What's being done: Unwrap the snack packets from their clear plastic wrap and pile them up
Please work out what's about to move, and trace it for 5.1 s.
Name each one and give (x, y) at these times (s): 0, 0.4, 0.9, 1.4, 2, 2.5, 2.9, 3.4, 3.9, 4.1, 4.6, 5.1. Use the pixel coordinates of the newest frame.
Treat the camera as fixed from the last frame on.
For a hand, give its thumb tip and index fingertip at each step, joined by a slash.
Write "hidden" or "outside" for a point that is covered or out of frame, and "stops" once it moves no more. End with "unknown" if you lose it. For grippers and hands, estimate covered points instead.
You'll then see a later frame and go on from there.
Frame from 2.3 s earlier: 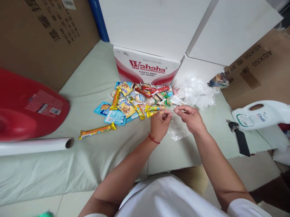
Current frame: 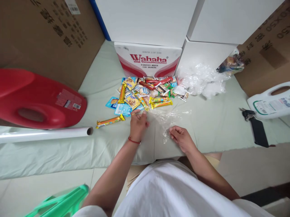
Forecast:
clear plastic wrap sheet: (168, 119) (179, 119) (212, 125) (212, 125) (212, 132) (199, 128) (173, 129) (160, 135) (158, 143) (162, 144) (162, 140) (160, 133)
left hand: (144, 112)/(140, 112) (170, 123)/(161, 113) (170, 118)/(173, 118) (178, 130)/(182, 129) (211, 131)/(205, 123) (192, 130)/(194, 130) (167, 120)/(164, 122) (143, 129)/(139, 131) (144, 140)/(141, 135) (143, 143)/(144, 129) (139, 127)/(140, 135) (138, 122)/(135, 125)
right hand: (169, 127)/(170, 134) (164, 128)/(167, 133) (207, 138)/(213, 135) (200, 137)/(200, 132) (194, 140)/(192, 140) (201, 131)/(207, 123) (181, 121)/(180, 123) (176, 122)/(178, 125) (175, 134)/(171, 121) (171, 129)/(169, 130) (173, 119)/(174, 122) (175, 112)/(175, 114)

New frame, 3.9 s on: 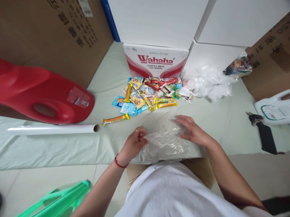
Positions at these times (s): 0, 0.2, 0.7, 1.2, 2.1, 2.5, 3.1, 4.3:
clear plastic wrap sheet: (162, 145) (167, 146) (166, 142) (163, 134) (162, 128) (164, 129) (162, 129) (165, 132)
left hand: (148, 141)/(146, 135) (146, 144)/(148, 130) (144, 127)/(144, 136) (143, 122)/(139, 126) (142, 114)/(138, 119) (148, 119)/(141, 120) (142, 121)/(139, 125) (140, 137)/(138, 142)
right hand: (179, 136)/(176, 123) (176, 131)/(173, 132) (178, 120)/(179, 124) (179, 114)/(179, 116) (181, 111)/(182, 113) (183, 113)/(183, 114) (182, 108)/(182, 109) (182, 109)/(181, 111)

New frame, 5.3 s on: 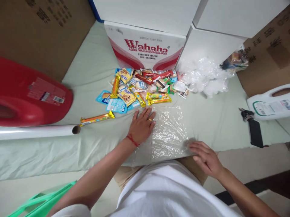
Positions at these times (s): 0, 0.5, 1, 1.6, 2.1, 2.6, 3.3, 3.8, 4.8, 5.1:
clear plastic wrap sheet: (166, 133) (161, 136) (154, 135) stops
pair of yellow snack bars: (159, 98) (159, 98) (153, 99) (158, 120) (152, 128) (153, 131) stops
yellow snack bar: (140, 99) (140, 99) (140, 99) (140, 99) (140, 99) (140, 99) (156, 114) (148, 120) (154, 122) (154, 122)
yellow-orange snack bar: (97, 119) (97, 119) (97, 119) (97, 119) (97, 119) (97, 119) (97, 119) (97, 119) (93, 120) (130, 111)
left hand: (154, 121)/(157, 112) (151, 121)/(154, 113) (150, 119)/(153, 112) (148, 116)/(152, 109) (145, 114)/(151, 109) (148, 118)/(151, 111) (140, 111)/(147, 107) (138, 110)/(147, 105) (147, 115)/(150, 108) unknown
right hand: (192, 160)/(186, 150) (173, 117)/(170, 110) (161, 102)/(153, 94) (162, 125)/(158, 110) (151, 137)/(149, 123) (147, 104)/(148, 104) (163, 118)/(160, 114) (146, 137)/(145, 118) (95, 118)/(95, 122) (133, 117)/(130, 114)

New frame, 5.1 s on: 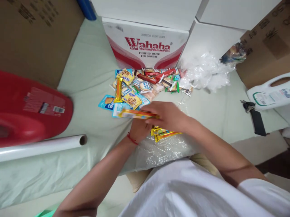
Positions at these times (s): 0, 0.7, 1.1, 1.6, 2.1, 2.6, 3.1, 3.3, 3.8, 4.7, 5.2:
clear plastic wrap sheet: (165, 140) (165, 140) (165, 140) (165, 140) (165, 140) (165, 140) (165, 140) (165, 140) (165, 129) (167, 120) (166, 122)
yellow-orange snack bar: (140, 115) (165, 129) (166, 129) (166, 129) hidden hidden hidden hidden hidden hidden hidden
yellow-orange snack bar: (119, 90) (119, 90) (119, 90) (116, 95) (162, 129) (158, 128) (163, 125) stops
right hand: (145, 121)/(141, 117) (172, 131)/(167, 125) (131, 94)/(128, 95) (125, 96)/(125, 92) (165, 131)/(161, 124) (160, 137)/(157, 121) (191, 160)/(185, 153) (191, 155)/(184, 153) (192, 140)/(188, 140) (185, 121)/(186, 126) (186, 120)/(186, 125)

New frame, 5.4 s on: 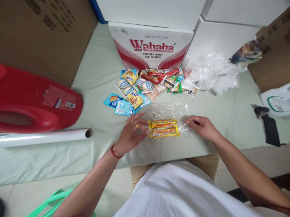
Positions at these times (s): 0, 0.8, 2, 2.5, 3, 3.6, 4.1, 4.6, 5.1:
clear plastic wrap sheet: (166, 122) (164, 122) (167, 124) (173, 126) (165, 128) (163, 127) (166, 128) (171, 128) (170, 128)
left hand: (148, 131)/(144, 133) (142, 128)/(140, 126) (143, 123)/(154, 117) (141, 125)/(145, 116) (146, 126)/(149, 119) (130, 119)/(130, 113) (148, 128)/(145, 130) (166, 136)/(163, 124) (167, 135)/(164, 124)
right hand: (186, 122)/(186, 126) (185, 120)/(187, 125) (156, 107)/(158, 107) (154, 129)/(153, 127) (154, 137)/(151, 131) (157, 137)/(149, 135) (157, 139)/(149, 137) (186, 113)/(185, 108) (183, 122)/(183, 122)

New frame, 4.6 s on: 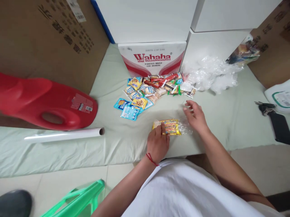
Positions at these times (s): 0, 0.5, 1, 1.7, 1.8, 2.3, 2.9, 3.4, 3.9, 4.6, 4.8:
clear plastic wrap sheet: (172, 127) (171, 127) (162, 125) (167, 127) (166, 128) (172, 127) (168, 128) (170, 126) (169, 123) (176, 120) (175, 120)
pair of yellow snack bars: (167, 127) (167, 127) (162, 125) (167, 127) (167, 128) (171, 128) (169, 128) (171, 126) (170, 123) (176, 120) (175, 120)
left hand: (167, 134)/(164, 123) (167, 133)/(165, 122) (166, 133)/(168, 122) (151, 128)/(155, 123) (151, 126)/(157, 122) (169, 132)/(171, 121) (170, 137)/(170, 121) (171, 134)/(168, 120) (170, 131)/(167, 119) (168, 116)/(174, 113) (159, 106)/(171, 106)
right hand: (184, 111)/(183, 107) (181, 119)/(183, 120) (169, 122)/(168, 125) (166, 145)/(163, 132) (166, 145)/(162, 132) (183, 130)/(180, 122) (170, 136)/(168, 118) (171, 133)/(168, 117) (172, 139)/(168, 127) (172, 128)/(166, 122) (173, 128)/(171, 121)

